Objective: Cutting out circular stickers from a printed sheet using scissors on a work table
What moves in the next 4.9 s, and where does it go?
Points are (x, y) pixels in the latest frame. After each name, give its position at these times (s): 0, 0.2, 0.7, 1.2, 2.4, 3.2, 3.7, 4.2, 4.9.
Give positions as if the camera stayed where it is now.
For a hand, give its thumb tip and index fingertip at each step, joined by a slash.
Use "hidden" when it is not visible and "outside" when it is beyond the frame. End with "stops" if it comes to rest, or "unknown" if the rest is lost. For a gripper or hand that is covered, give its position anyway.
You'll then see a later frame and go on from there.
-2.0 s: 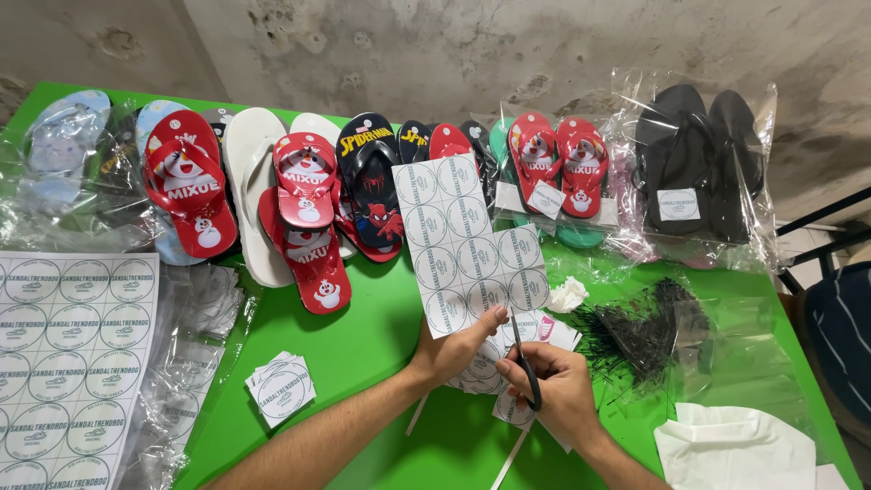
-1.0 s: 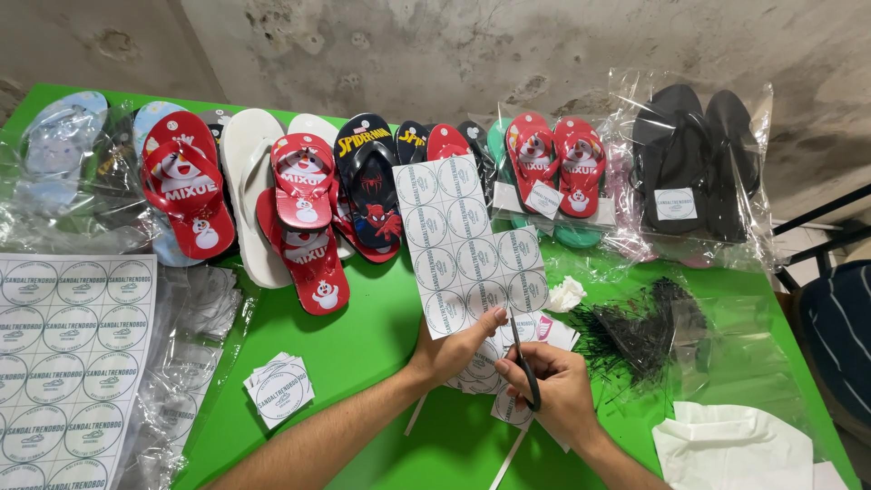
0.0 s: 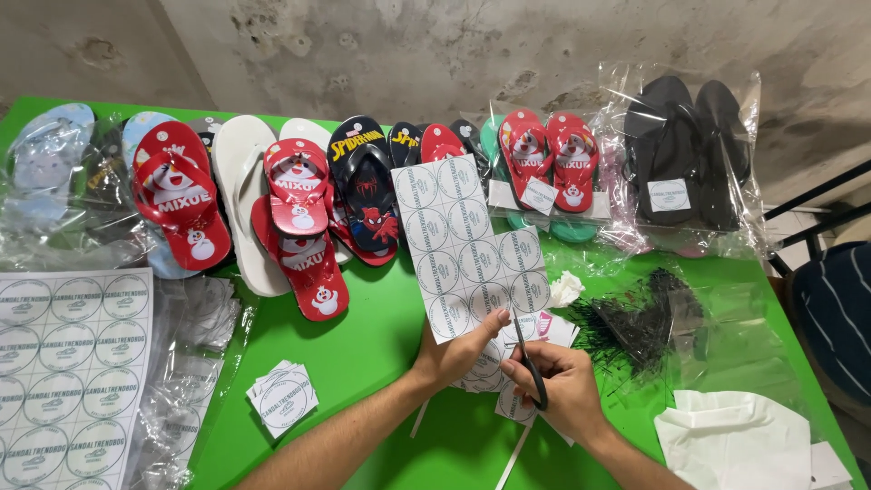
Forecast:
left hand: (506, 311)/(497, 281) (502, 311)/(490, 278) (502, 316)/(501, 303) (505, 315)/(503, 306) (511, 316)/(509, 309) (513, 319)/(507, 316) (514, 320)/(507, 315) (514, 319)/(507, 313) (515, 319)/(506, 288)

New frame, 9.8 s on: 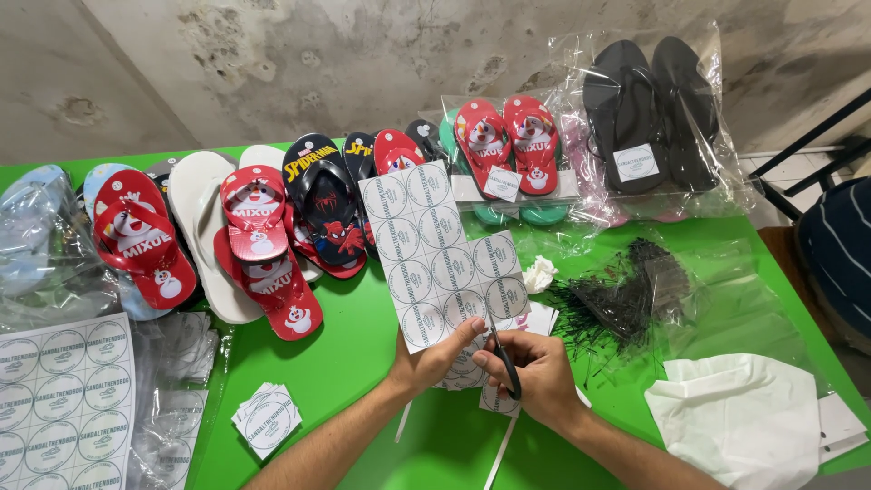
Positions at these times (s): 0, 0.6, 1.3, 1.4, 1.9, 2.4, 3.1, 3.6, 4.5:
left hand: (479, 317)/(470, 292) (480, 320)/(473, 299) (481, 320)/(474, 297) (481, 320)/(475, 299) (482, 322)/(475, 301) (483, 323)/(478, 308) (486, 325)/(484, 319) (487, 326)/(484, 315) (477, 316)/(472, 282)

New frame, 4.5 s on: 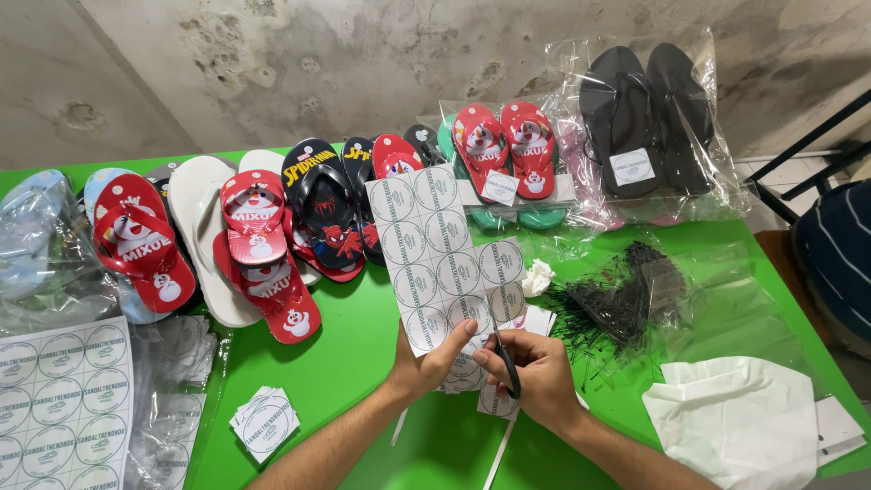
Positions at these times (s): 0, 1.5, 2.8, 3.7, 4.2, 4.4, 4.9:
left hand: (474, 319)/(470, 285) (476, 323)/(472, 289) (475, 322)/(470, 283) (475, 324)/(471, 289) (475, 327)/(478, 307) (469, 321)/(476, 308) (484, 346)/(483, 316)

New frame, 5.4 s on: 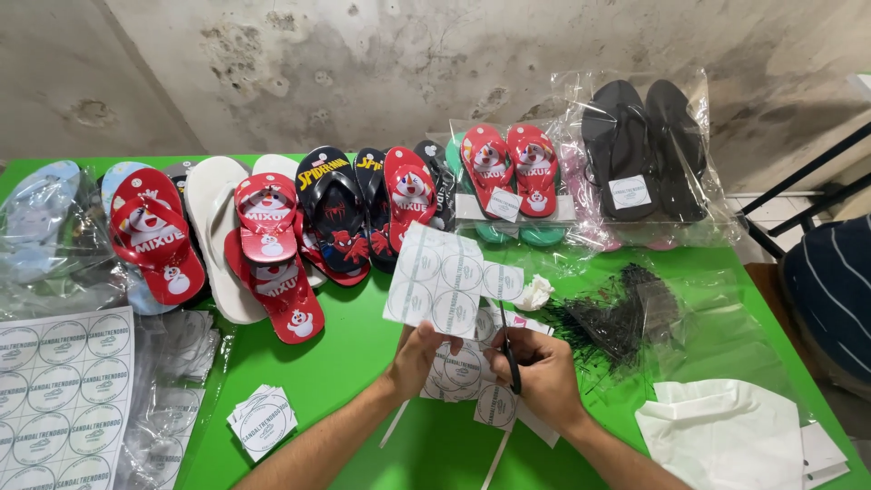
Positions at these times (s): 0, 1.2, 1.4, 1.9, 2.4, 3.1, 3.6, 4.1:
printed sticker sheet: (437, 282) (452, 294) (447, 286) (451, 286) stops
black-handled scissors: (508, 347) (520, 333) (518, 332) (510, 347) stops
left hand: (429, 321)/(457, 299) (450, 308)/(452, 304) (444, 304)/(444, 297) (450, 301)/(450, 300) stops
right hand: (486, 356)/(490, 353) (499, 343)/(501, 331) (501, 343)/(497, 335) (489, 357)/(493, 352) (493, 354)/(491, 339) stops

